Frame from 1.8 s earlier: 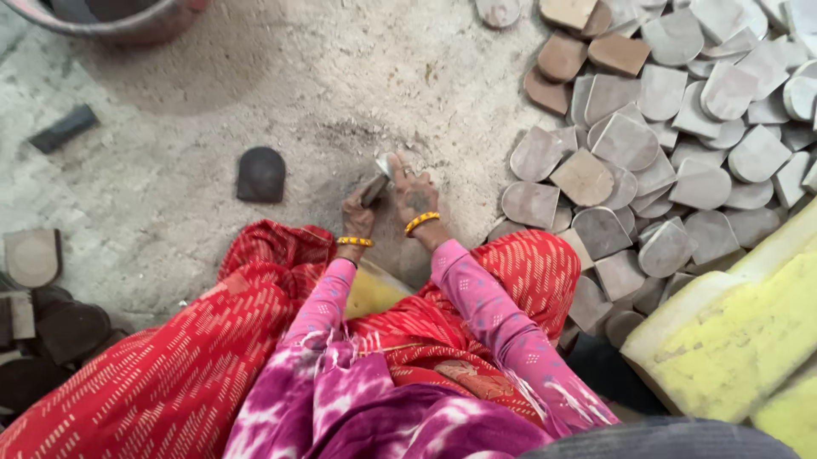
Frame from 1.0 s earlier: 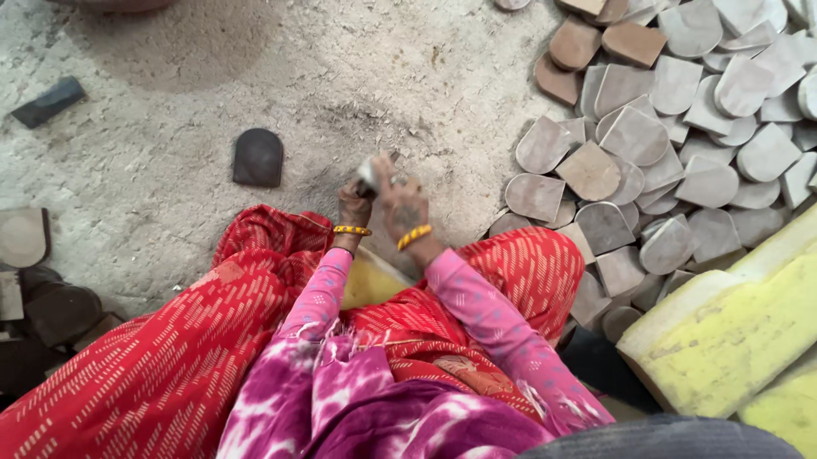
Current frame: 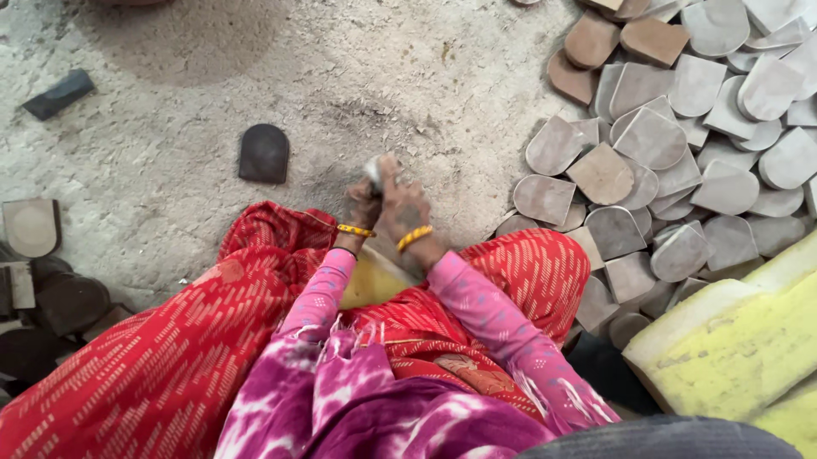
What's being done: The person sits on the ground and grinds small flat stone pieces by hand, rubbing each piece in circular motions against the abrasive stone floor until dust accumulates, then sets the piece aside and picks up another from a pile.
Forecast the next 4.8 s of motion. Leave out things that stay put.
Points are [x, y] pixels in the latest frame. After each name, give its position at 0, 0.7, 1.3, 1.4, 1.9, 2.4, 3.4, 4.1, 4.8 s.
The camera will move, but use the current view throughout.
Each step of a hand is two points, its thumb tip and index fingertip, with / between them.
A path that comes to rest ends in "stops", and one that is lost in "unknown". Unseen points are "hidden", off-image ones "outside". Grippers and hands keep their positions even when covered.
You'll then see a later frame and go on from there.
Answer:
dark grey-brown stone tile: [373, 186] [377, 179] [380, 172] [374, 181] [377, 173] [370, 169] hidden hidden hidden
dark arch-shaped stone tile: [264, 153] [264, 153] [264, 153] [264, 153] [264, 153] [264, 153] [282, 150] [326, 143] [403, 160]
flat metal scraper blade: [374, 170] [381, 164] [363, 193] [379, 166] [391, 154] [402, 159] [429, 145] [421, 140] [390, 173]
left hand: [388, 178]/[389, 170] [383, 172]/[392, 160] [387, 173]/[387, 165] [383, 172]/[388, 160] [379, 171]/[385, 152] [385, 173]/[377, 152] [295, 122]/[231, 93] [324, 134]/[316, 122] [392, 158]/[393, 157]
right hand: [392, 194]/[382, 154] [401, 184]/[386, 144] [393, 197]/[376, 157] [401, 195]/[385, 157] [392, 180]/[387, 146] [413, 165]/[401, 131] [417, 148]/[421, 129] [416, 128]/[420, 113] [397, 182]/[392, 148]

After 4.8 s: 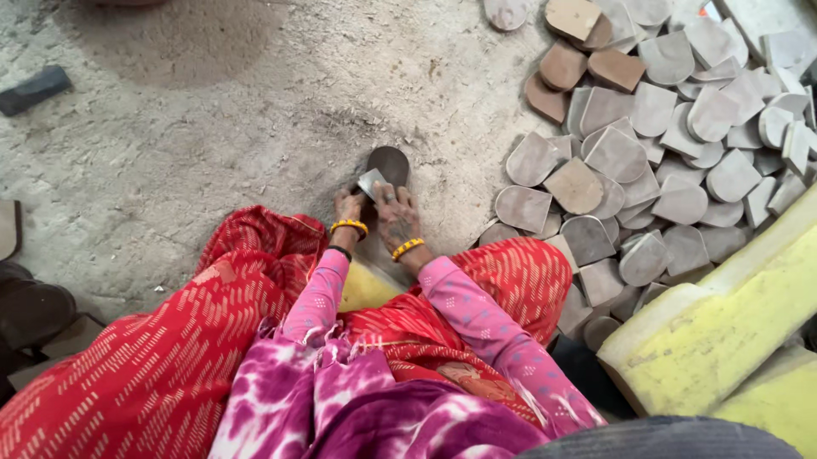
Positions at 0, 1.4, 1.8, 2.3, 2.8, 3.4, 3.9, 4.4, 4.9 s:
flat metal scraper blade: [373, 184] [393, 155] [400, 143] [407, 154] [404, 158] [361, 164] [373, 163] [375, 172] [377, 177]
right hand: [380, 192]/[375, 160] [393, 177]/[388, 145] [399, 170]/[395, 142] [410, 179]/[406, 147] [405, 185]/[405, 153] [378, 181]/[371, 149] [390, 181]/[378, 148] stops

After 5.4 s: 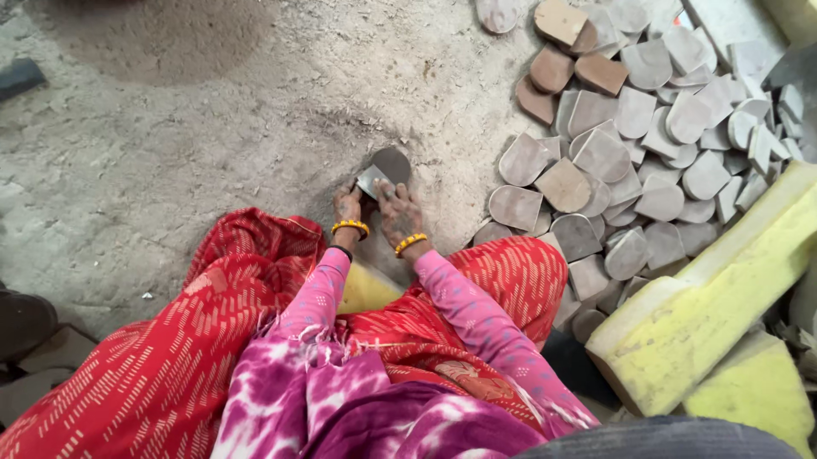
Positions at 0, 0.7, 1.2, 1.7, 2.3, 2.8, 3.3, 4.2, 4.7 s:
flat metal scraper blade: [371, 181] [393, 149] [395, 151] [384, 149] [366, 164] [405, 169] [364, 175] [373, 184] [366, 176]
right hand: [387, 188]/[377, 155] [398, 180]/[390, 146] [401, 184]/[398, 151] [394, 180]/[387, 146] [378, 177]/[370, 146] [405, 187]/[407, 152] [377, 179]/[366, 146] [388, 197]/[384, 162] [383, 183]/[376, 147]

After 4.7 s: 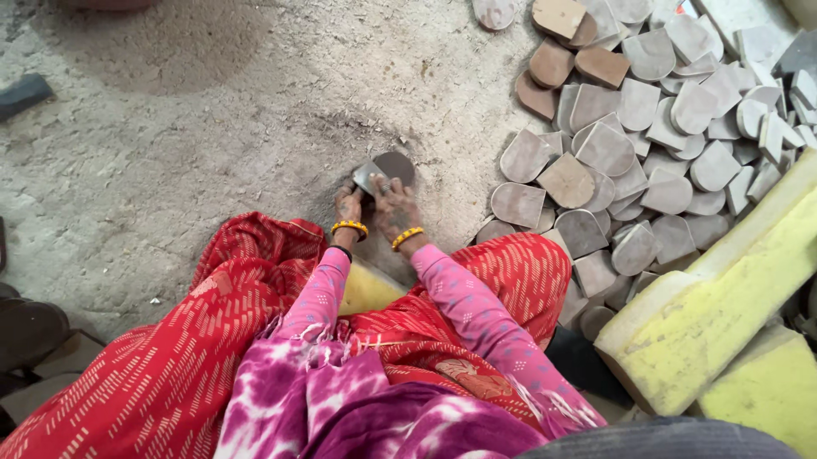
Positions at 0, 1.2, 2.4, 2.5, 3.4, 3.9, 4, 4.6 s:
dark arch-shaped stone tile: [392, 172] [391, 190] [381, 166] [378, 170] [377, 176] [376, 175] [374, 175] [391, 169]
flat metal scraper blade: [369, 177] [436, 155] [418, 141] [384, 158] [376, 145] [376, 144] [374, 145] [367, 180]
left hand: [366, 165]/[370, 155] [390, 188]/[384, 152] [374, 168]/[376, 163] [376, 172]/[378, 168] [378, 175]/[373, 176] [380, 177]/[370, 176] [382, 177]/[369, 174] [376, 187]/[373, 179]
right hand: [386, 184]/[377, 148] [438, 142]/[452, 140] [410, 153]/[415, 123] [397, 171]/[391, 139] [389, 174]/[378, 144] [390, 171]/[377, 143] [387, 173]/[375, 146] [381, 184]/[368, 153]

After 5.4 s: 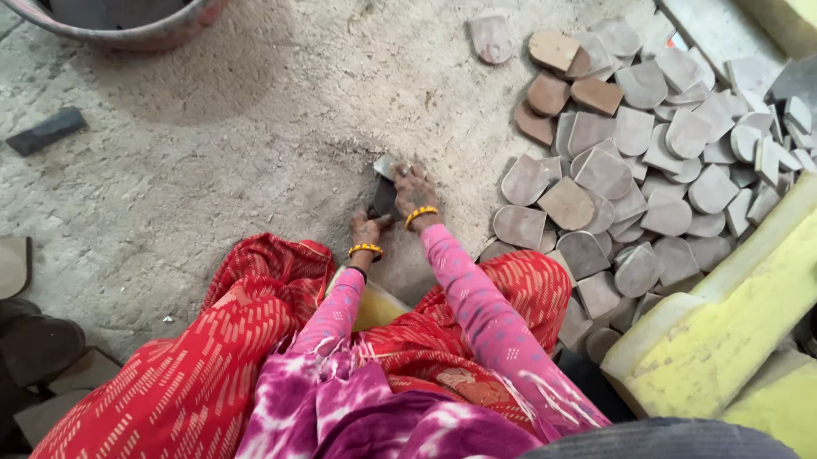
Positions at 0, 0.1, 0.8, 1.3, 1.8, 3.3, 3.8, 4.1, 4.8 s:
flat metal scraper blade: [386, 167] [385, 182] [404, 192] [407, 190] [410, 188] [371, 174] [393, 181] [377, 192] [383, 190]
right hand: [397, 194]/[388, 171] [393, 200]/[386, 172] [409, 205]/[410, 175] [413, 207]/[414, 180] [410, 203]/[414, 177] [386, 201]/[379, 166] [396, 199]/[395, 164] [388, 207]/[379, 172] [389, 205]/[381, 172]

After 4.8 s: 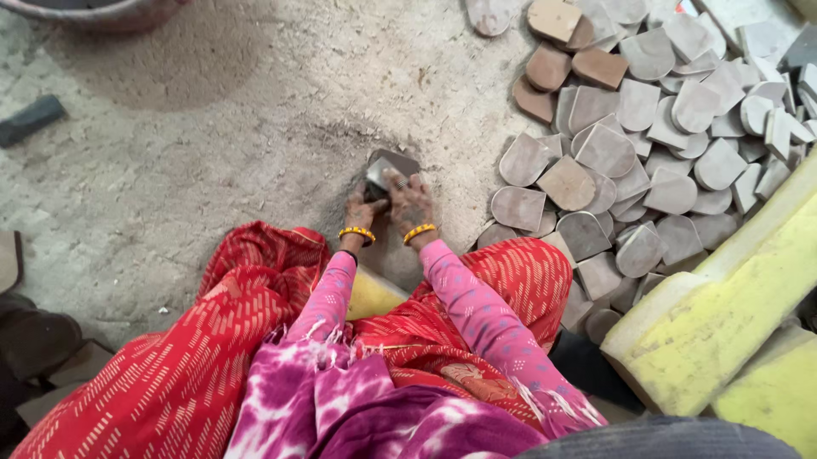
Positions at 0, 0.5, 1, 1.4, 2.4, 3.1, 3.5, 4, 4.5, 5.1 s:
dark arch-shaped stone tile: [393, 172] [383, 176] [381, 177] [385, 173] [394, 162] [381, 175] [386, 188] [398, 184] [390, 183] [381, 189]
flat metal scraper blade: [379, 173] [388, 150] [386, 152] [408, 159] [399, 198] [407, 173] [384, 185] [377, 199] [371, 203] [396, 173]
left hand: [394, 191]/[382, 176] [394, 192]/[380, 167] [397, 189]/[381, 166] [395, 188]/[382, 173] [394, 167]/[380, 165] [379, 183]/[374, 170] [387, 191]/[392, 176] [366, 181]/[389, 170] [394, 197]/[392, 185] [385, 193]/[392, 171]
right hand: [386, 189]/[377, 155] [390, 173]/[382, 141] [401, 174]/[392, 138] [404, 184]/[408, 152] [394, 212]/[398, 183] [401, 184]/[407, 141] [397, 202]/[394, 160] [393, 201]/[380, 158] [392, 205]/[383, 162] [400, 197]/[392, 161]

